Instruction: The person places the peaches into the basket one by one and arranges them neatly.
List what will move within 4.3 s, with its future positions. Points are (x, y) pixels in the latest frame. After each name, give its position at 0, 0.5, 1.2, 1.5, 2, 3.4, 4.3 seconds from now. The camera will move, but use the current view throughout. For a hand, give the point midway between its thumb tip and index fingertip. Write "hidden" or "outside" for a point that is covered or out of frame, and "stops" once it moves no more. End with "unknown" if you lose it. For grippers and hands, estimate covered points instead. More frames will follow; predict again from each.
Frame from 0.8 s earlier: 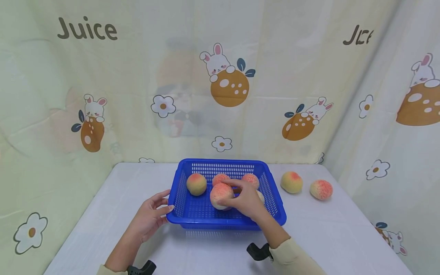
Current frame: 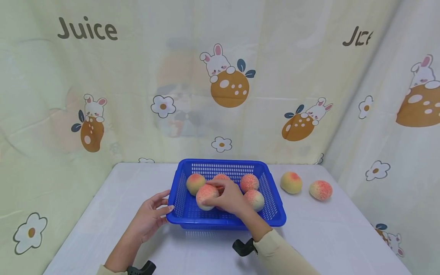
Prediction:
pink and cream peach: (207, 197) (199, 198) (195, 199) stops
right hand: (212, 190) (203, 190) (198, 190) (197, 192) (197, 193) (198, 194) (205, 190)

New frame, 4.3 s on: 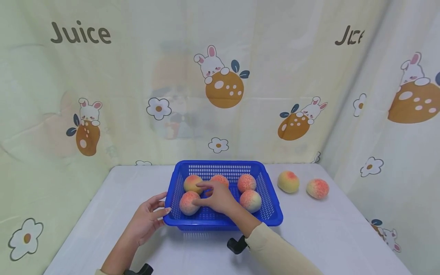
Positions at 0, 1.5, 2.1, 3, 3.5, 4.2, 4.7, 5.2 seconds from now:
right hand: (202, 191) (255, 176) (282, 169) (294, 171) (294, 173) (295, 175) stops

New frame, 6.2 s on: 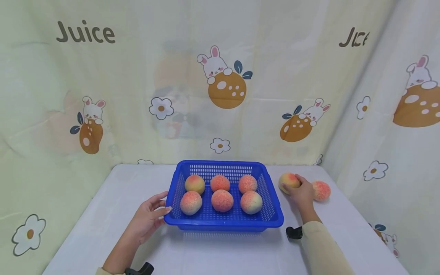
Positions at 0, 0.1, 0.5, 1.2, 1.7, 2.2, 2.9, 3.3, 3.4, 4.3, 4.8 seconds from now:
yellow peach with red blush: (289, 183) (289, 183) (290, 183) (286, 187) (286, 189) (288, 189) (291, 189) (288, 188) (285, 187) (263, 191) (247, 193)
right hand: (295, 178) (296, 178) (296, 178) (292, 179) (291, 181) (293, 180) (295, 180) (292, 180) (290, 180) (267, 184) (251, 186)

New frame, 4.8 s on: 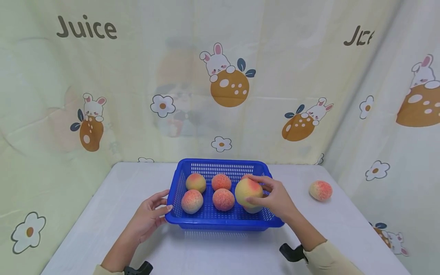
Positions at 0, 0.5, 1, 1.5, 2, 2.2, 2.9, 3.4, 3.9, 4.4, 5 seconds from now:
yellow peach with red blush: (249, 192) (235, 196) (224, 200) (216, 204) (210, 207) (209, 208) (207, 210) (210, 212) stops
right hand: (253, 185) (239, 189) (229, 192) (221, 197) (216, 201) (214, 202) (214, 205) (223, 202) (239, 196) (252, 191) (269, 185)

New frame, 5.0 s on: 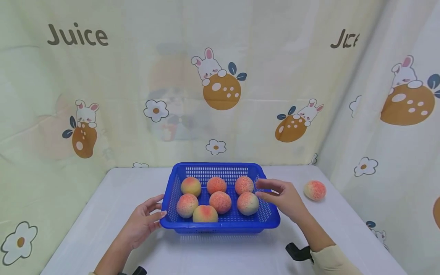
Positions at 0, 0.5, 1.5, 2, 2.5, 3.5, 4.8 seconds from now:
right hand: (263, 186) (281, 176) (316, 172) (321, 173) (323, 177) (322, 180) (322, 182)

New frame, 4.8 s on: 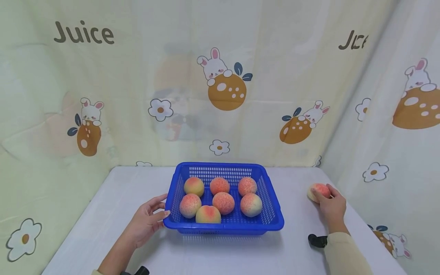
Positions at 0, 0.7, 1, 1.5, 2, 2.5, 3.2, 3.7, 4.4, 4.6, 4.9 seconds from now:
pink and cream peach: (318, 193) (318, 194) (317, 195) (309, 194) (301, 193) (295, 192) (285, 193) (274, 196) (255, 202) (251, 204) (246, 206)
right hand: (326, 184) (326, 184) (323, 186) (315, 184) (306, 183) (300, 183) (292, 183) (279, 187) (260, 193) (255, 195) (249, 198)

